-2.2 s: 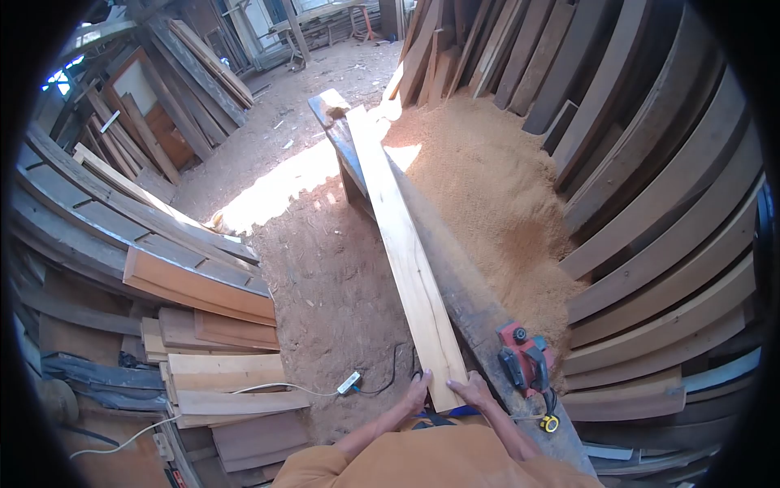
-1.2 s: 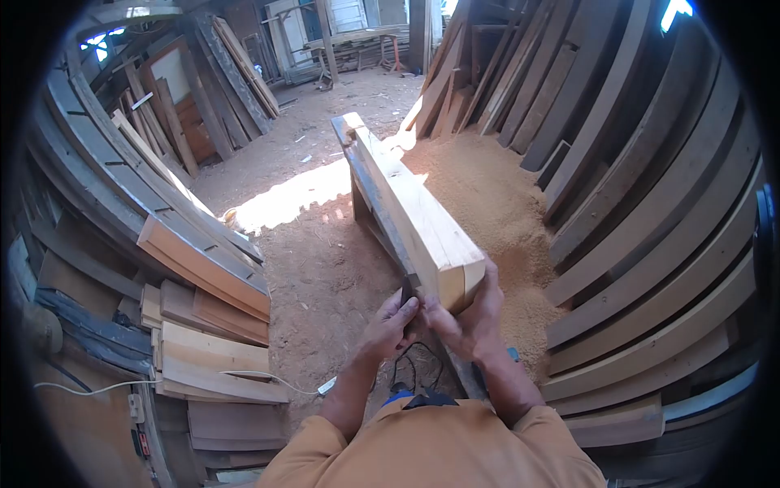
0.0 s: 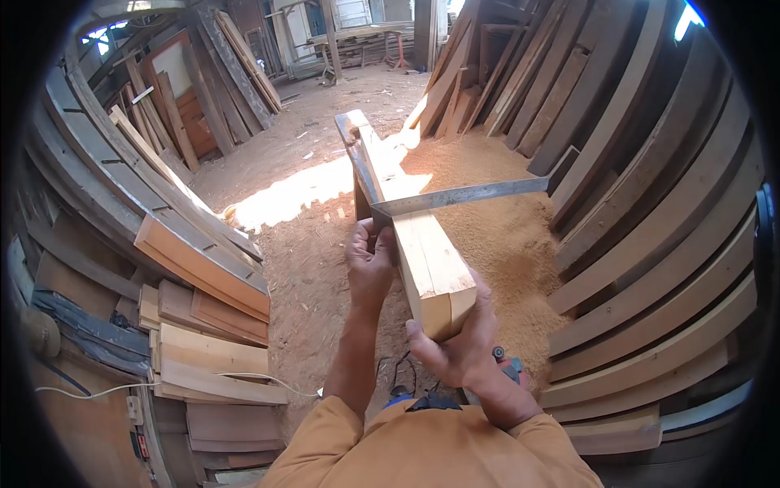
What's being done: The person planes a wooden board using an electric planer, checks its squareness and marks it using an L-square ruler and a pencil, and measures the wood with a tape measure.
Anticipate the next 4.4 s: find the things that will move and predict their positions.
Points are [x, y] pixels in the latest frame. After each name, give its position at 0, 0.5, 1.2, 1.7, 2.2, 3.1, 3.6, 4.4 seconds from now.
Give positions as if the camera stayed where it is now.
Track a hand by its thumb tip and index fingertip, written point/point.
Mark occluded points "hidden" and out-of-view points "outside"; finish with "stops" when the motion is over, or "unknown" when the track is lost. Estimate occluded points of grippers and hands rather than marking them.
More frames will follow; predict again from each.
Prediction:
long pale wooden board: [417, 244] [428, 255] [431, 278] [437, 284] [436, 284] [429, 279] [375, 129] [375, 129]
red and teal electric planer: [508, 368] [508, 368] [508, 368] [511, 356] [517, 360] [495, 350] [476, 296] [486, 337]
metal L-square ruler: [441, 198] [451, 208] [358, 272] [400, 330] hidden hidden hidden hidden
left hand: [389, 227]/[389, 224] [399, 237]/[398, 234] [332, 306]/[329, 305] [397, 334]/[381, 324] [462, 367]/[445, 349] [451, 396]/[457, 385] [449, 392]/[450, 382] [473, 439]/[478, 429]
right hand: [414, 328]/[466, 262] [425, 332]/[476, 270] [466, 394]/[482, 380] [495, 385]/[507, 373] [510, 382]/[509, 374] [489, 384]/[488, 382] [463, 298]/[458, 307] [476, 364]/[476, 368]

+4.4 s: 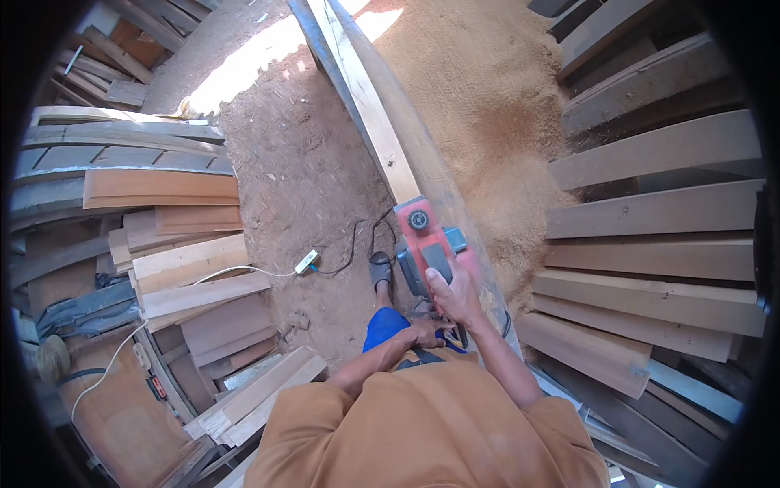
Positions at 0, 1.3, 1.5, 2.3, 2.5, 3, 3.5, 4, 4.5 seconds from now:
long pale wooden board: [377, 128] [377, 128] [377, 128] [377, 128] [377, 128] [377, 128] [377, 128] [377, 128] [358, 55]
red and teal electric planer: [433, 251] [314, 60] [313, 45] outside outside outside outside outside [513, 254]
left hand: [443, 343]/[451, 328] [369, 225]/[370, 225] [362, 210]/[364, 210] [327, 73]/[323, 77] [318, 48]/[317, 54] [318, 42]/[311, 47] [318, 41]/[310, 47] [322, 46]/[317, 56] [405, 189]/[396, 179]
right hand: [429, 273]/[437, 269] [344, 75]/[357, 92] [336, 58]/[347, 79] outside/[323, 15] outside/[318, 5] outside outside [434, 60]/[437, 75] [502, 262]/[503, 262]

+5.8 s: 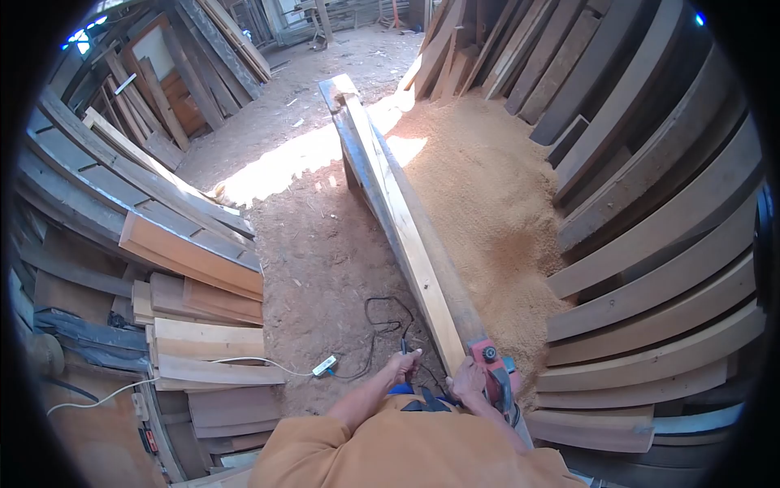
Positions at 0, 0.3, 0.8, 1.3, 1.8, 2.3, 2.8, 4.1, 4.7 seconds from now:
long pale wooden board: [412, 250] [401, 248] [363, 217] [402, 183] [387, 199] [328, 230] [342, 224] [336, 176] [342, 154]
metal L-square ruler: [405, 346] [421, 344] [381, 243] [295, 230] [300, 134] [393, 150] [395, 158] [377, 116] [378, 108]
left hand: [422, 348]/[416, 359] [436, 339]/[427, 343] [407, 264]/[396, 264] [285, 250]/[284, 249] [268, 203]/[268, 203] [341, 190]/[344, 185] [343, 196]/[345, 191] [346, 138]/[347, 136] [348, 126]/[351, 126]
right hand: [450, 380]/[469, 361] [454, 381]/[475, 365] [460, 363]/[531, 303] [418, 299]/[520, 197] [379, 320]/[481, 225] [358, 371]/[440, 309] [366, 380]/[433, 311] [381, 391]/[409, 331] [411, 374]/[463, 306]

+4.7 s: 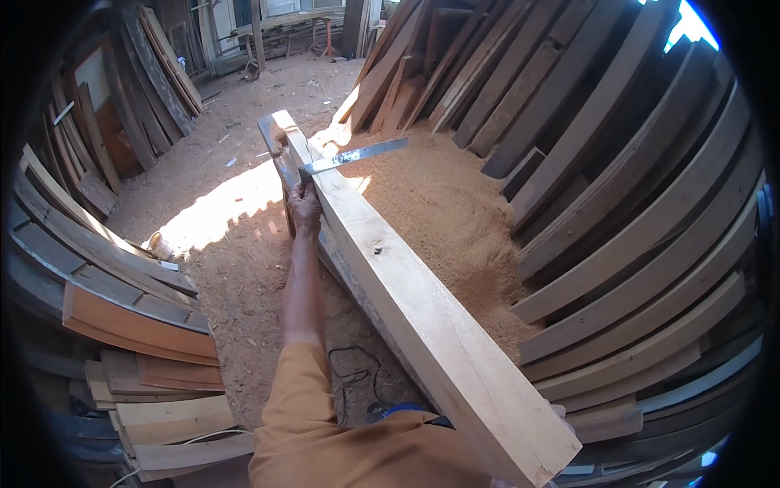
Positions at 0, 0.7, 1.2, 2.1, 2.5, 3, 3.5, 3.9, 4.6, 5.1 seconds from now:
long pale wooden board: [405, 287] [471, 277] [498, 293] [393, 315] [399, 317] [418, 328] [405, 333] [391, 325] [387, 340] [396, 349]
metal L-square ruler: [344, 159] [275, 188] [284, 322] [366, 395] [410, 386] [574, 421] [559, 453] stops
yellow and black tape measure: hidden hidden hidden [516, 458] [516, 458] [516, 458] [516, 458] [516, 458] [547, 431] [465, 434]
left hand: [310, 181]/[312, 180] [271, 233]/[270, 233] [281, 349]/[279, 352] [344, 379]/[345, 384] [386, 376]/[383, 370] [484, 407]/[469, 382] [444, 401]/[434, 392] [435, 411]/[396, 410] [401, 426]/[391, 413] [434, 440]/[433, 435]
right hand: [489, 468]/[521, 401] [590, 464]/[643, 325] [561, 468]/[628, 337] [455, 436]/[470, 421] [456, 427]/[468, 407] [571, 402]/[559, 408] [525, 466]/[525, 470] [520, 463]/[535, 447] [553, 419]/[547, 419] [461, 441]/[453, 417]

